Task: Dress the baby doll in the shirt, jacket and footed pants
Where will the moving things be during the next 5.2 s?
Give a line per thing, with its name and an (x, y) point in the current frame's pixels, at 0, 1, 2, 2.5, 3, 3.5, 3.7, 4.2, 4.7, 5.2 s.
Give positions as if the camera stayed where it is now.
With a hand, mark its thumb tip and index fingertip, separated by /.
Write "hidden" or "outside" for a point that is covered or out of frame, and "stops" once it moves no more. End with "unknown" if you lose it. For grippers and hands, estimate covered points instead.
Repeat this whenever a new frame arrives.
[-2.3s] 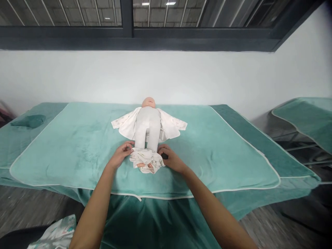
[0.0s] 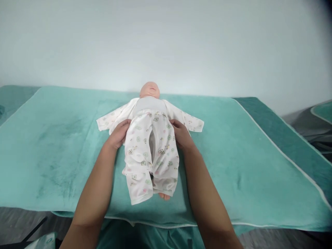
left hand: (134, 125)/(133, 126) (134, 121)/(134, 119) (134, 112)/(132, 113) (137, 109)/(136, 111) (134, 108)/(135, 111) (134, 110)/(138, 107) (134, 114)/(139, 107) (125, 161)/(128, 154) outside outside
right hand: (166, 124)/(167, 125) (166, 123)/(166, 120) (160, 113)/(164, 114) (161, 107)/(162, 107) (160, 108)/(163, 111) (161, 106)/(162, 107) (164, 108)/(163, 106) (181, 178)/(180, 172) outside outside/(147, 248)

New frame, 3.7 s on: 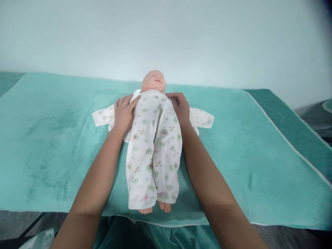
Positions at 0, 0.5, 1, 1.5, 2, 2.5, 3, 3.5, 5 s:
white patterned baby pants: (154, 149) (153, 153) (153, 153) (153, 153) (153, 155) (156, 158) (155, 163) (150, 150) (153, 150)
left hand: (134, 106)/(140, 98) (126, 161)/(128, 153) outside outside (129, 211)/(132, 203) (149, 217)/(153, 207) (150, 221)/(153, 220) (133, 147)/(136, 140) unknown
right hand: (169, 99)/(168, 97) (189, 180)/(188, 174) outside outside (145, 206)/(141, 203) (172, 206)/(171, 196) (179, 219)/(176, 221) (176, 138)/(171, 134) (165, 150)/(167, 151)

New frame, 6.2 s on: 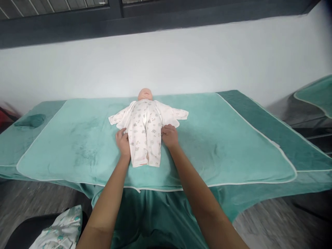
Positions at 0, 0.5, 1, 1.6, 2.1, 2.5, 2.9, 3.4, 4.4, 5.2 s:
white patterned baby jacket: (147, 115) (146, 116) (147, 117) (137, 118) (141, 118) (137, 116) (141, 112) (147, 116) stops
left hand: (127, 136)/(131, 137) (130, 135)/(132, 134) (129, 134)/(130, 133) (130, 134)/(130, 133) (123, 128)/(119, 125) (123, 119)/(125, 118) (146, 129)/(151, 129) (140, 101)/(142, 98) (146, 99)/(148, 100) (146, 99)/(148, 99)
right hand: (165, 134)/(162, 137) (170, 141)/(163, 140) (172, 123)/(175, 121) (147, 131)/(145, 130) (135, 116)/(132, 116) (127, 107)/(129, 107) (149, 98)/(148, 99) (145, 102)/(150, 103) (149, 99)/(148, 101) (150, 99)/(150, 100)

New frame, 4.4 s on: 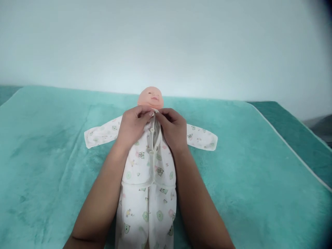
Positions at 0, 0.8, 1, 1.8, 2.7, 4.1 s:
left hand: (153, 113)/(155, 113) (152, 113)/(156, 113) (151, 113)/(155, 112) (149, 112)/(151, 107) (142, 115)/(151, 116) (148, 117)/(148, 121)
right hand: (157, 114)/(156, 115) (161, 114)/(159, 113) (159, 115)/(156, 115) (151, 120)/(149, 119) (162, 119)/(152, 119) (155, 120)/(162, 128)

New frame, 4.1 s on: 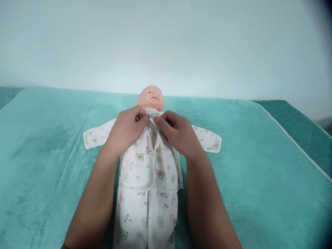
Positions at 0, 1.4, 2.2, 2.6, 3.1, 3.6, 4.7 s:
left hand: (148, 116)/(147, 121) (156, 129)/(147, 137) (152, 132)/(149, 132) (146, 127)/(151, 130) (145, 153)/(140, 161) (146, 151)/(140, 157) (154, 151)/(150, 146)
right hand: (154, 120)/(163, 128) (153, 135)/(156, 130) (155, 132)/(158, 127) (157, 124)/(159, 127) (148, 157)/(165, 161) (157, 156)/(166, 160) (154, 158)/(155, 155)

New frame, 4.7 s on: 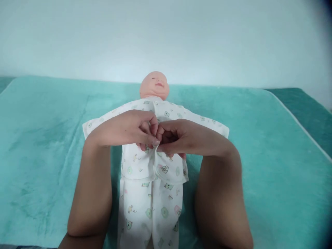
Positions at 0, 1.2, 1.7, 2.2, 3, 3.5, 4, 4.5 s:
left hand: (159, 143)/(153, 137) (162, 151)/(140, 154) unknown
right hand: (158, 150)/(159, 147) (170, 101)/(174, 105) (163, 106)/(163, 95) (164, 104)/(161, 100) (171, 108)/(157, 109) (171, 107)/(162, 103) (164, 103)/(161, 102) (163, 100)/(163, 103)

